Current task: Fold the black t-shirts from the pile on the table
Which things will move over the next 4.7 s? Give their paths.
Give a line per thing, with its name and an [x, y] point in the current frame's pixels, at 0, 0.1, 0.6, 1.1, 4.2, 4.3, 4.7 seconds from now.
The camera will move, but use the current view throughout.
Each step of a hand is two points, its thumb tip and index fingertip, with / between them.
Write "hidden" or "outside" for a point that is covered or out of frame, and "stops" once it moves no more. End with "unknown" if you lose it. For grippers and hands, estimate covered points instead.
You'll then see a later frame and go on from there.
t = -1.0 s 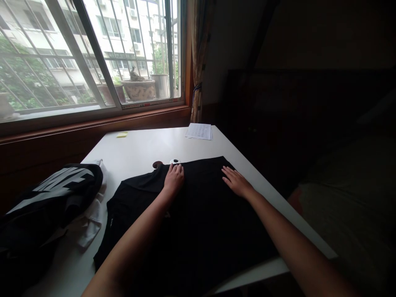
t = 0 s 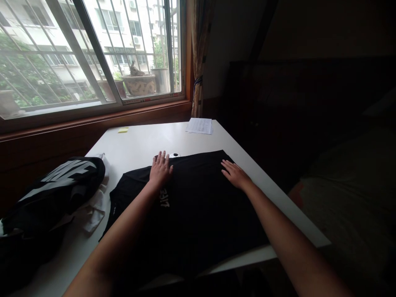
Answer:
black t-shirt with white and yellow graffiti print: [189, 208] [189, 208] [189, 208] [189, 208] [184, 197] [185, 197] [180, 197]
left hand: [173, 167]/[169, 156] [168, 171]/[165, 161] [146, 203]/[150, 189] [107, 289]/[124, 273] [126, 179]/[125, 181] unknown
right hand: [223, 172]/[220, 164] [223, 172]/[220, 164] [223, 175]/[219, 166] [252, 201]/[247, 190] [230, 159]/[232, 156] [221, 159]/[222, 155] [164, 179]/[157, 173]

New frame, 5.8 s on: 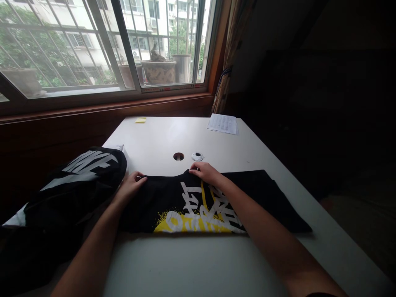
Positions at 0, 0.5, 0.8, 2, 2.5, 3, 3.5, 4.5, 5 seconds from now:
left hand: [148, 178]/[144, 179] [141, 179]/[140, 180] [148, 180]/[150, 174] [200, 173]/[199, 173] [200, 173]/[200, 172] [200, 172]/[198, 173] [201, 172]/[198, 173] [215, 169]/[212, 169] [277, 177]/[277, 163]
right hand: [190, 172]/[190, 172] [202, 172]/[205, 169] [242, 175]/[243, 172] [266, 178]/[267, 176] [262, 174]/[263, 166] [268, 165]/[269, 163] [262, 164]/[267, 159] [268, 175]/[272, 164] [287, 181]/[291, 167]

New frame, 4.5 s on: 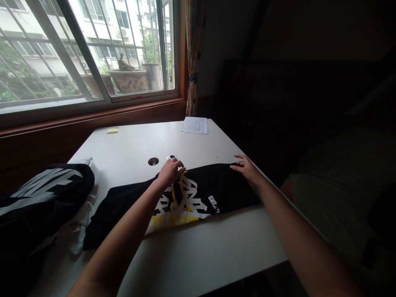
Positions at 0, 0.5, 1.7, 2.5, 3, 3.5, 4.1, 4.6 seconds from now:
black t-shirt with white and yellow graffiti print: [178, 197] [182, 198] [182, 202] [183, 203] [182, 204] [181, 211] stops
left hand: [185, 168]/[184, 168] [232, 166]/[232, 155] [230, 165]/[231, 159] [179, 182]/[182, 170] [180, 236]/[185, 229] [169, 240]/[173, 240] [178, 196]/[179, 180] [177, 197]/[181, 182]
right hand: [231, 166]/[234, 156] [240, 168]/[242, 156] [257, 204]/[256, 191] [259, 194]/[259, 184] [252, 198]/[253, 185] [258, 205]/[250, 193] [237, 179]/[239, 178] [241, 174]/[240, 170]

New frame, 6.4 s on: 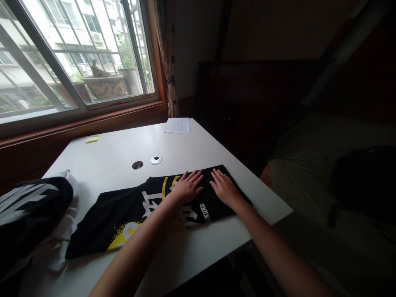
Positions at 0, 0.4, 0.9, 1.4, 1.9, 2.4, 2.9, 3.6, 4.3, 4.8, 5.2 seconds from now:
left hand: [203, 188]/[205, 176] [162, 180]/[162, 168] [144, 191]/[144, 180] [128, 200]/[126, 197] [120, 205]/[124, 203] [107, 205]/[110, 204] [107, 205]/[109, 203] [104, 202]/[105, 203] [99, 201]/[101, 198] [134, 204]/[134, 189] [124, 199]/[123, 187]
right hand: [212, 181]/[210, 171] [212, 184]/[213, 172] [217, 183]/[218, 171] [188, 177]/[183, 171] [153, 187]/[149, 187] [155, 184]/[150, 180] [149, 183]/[156, 184] [154, 179]/[153, 179] [150, 180]/[150, 180] [142, 199]/[137, 186] [160, 186]/[159, 174]

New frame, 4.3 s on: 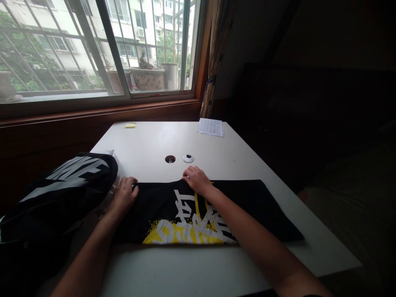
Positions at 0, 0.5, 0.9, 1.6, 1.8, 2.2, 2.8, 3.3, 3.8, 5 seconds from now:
left hand: [136, 186]/[138, 184] [167, 198]/[168, 182] [157, 190]/[157, 177] [155, 188]/[153, 176] [153, 189]/[152, 177] [147, 195]/[145, 182] stops
right hand: [184, 178]/[183, 178] [176, 195]/[172, 181] [194, 186]/[192, 174] [261, 191]/[259, 180] [261, 190]/[259, 181] [262, 189]/[259, 181] [259, 191]/[259, 181] [260, 191]/[259, 181] [261, 191]/[258, 183] [263, 193]/[259, 186]

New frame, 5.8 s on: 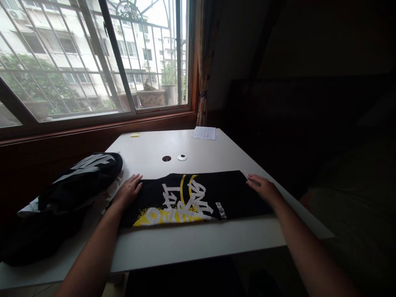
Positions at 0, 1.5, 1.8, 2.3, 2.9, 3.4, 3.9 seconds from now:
left hand: [141, 184]/[142, 177] [149, 183]/[155, 178] [216, 229]/[223, 211] [238, 251]/[243, 223] [192, 213]/[199, 200] [185, 213]/[190, 196] [141, 192]/[140, 180]
right hand: [248, 183]/[246, 178] [248, 183]/[246, 180] [248, 183]/[246, 181] [248, 183]/[246, 180] [250, 180]/[247, 177] [198, 208]/[196, 190] [235, 200]/[233, 185]

